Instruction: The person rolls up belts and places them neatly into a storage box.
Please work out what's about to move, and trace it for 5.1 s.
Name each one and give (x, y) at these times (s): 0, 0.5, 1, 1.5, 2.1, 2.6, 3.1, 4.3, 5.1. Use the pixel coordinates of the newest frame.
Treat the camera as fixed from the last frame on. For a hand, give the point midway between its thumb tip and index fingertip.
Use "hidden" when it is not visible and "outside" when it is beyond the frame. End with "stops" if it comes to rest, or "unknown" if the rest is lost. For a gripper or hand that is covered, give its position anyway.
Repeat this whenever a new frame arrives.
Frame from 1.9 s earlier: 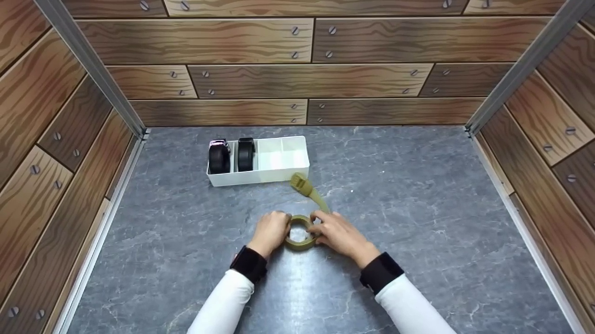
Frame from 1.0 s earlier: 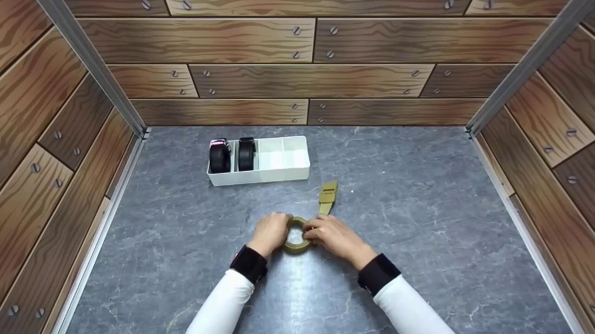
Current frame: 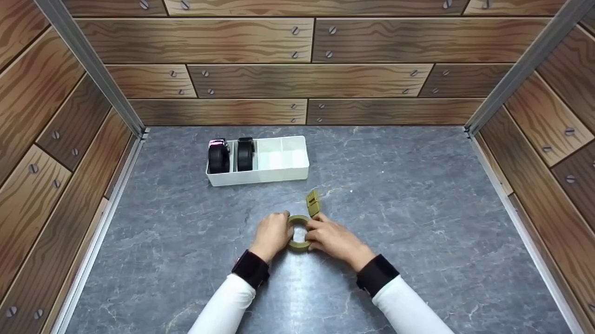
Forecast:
khaki canvas belt: (299, 220) (299, 221) (297, 225) (299, 227) (310, 231) (308, 227) (307, 226) (270, 172) (270, 159)
left hand: (298, 228) (298, 230) (298, 229) (302, 221) (315, 233) (313, 226) (312, 224) (271, 176) (275, 162)
right hand: (314, 247) (314, 248) (314, 246) (316, 241) (322, 232) (319, 226) (320, 218) (313, 180) (312, 194)

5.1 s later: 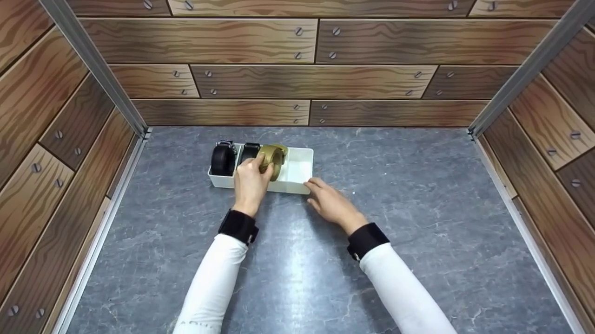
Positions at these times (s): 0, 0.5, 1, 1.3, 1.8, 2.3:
left hand: (278, 163) (283, 165) (283, 171) (283, 171) (283, 170) (281, 180)

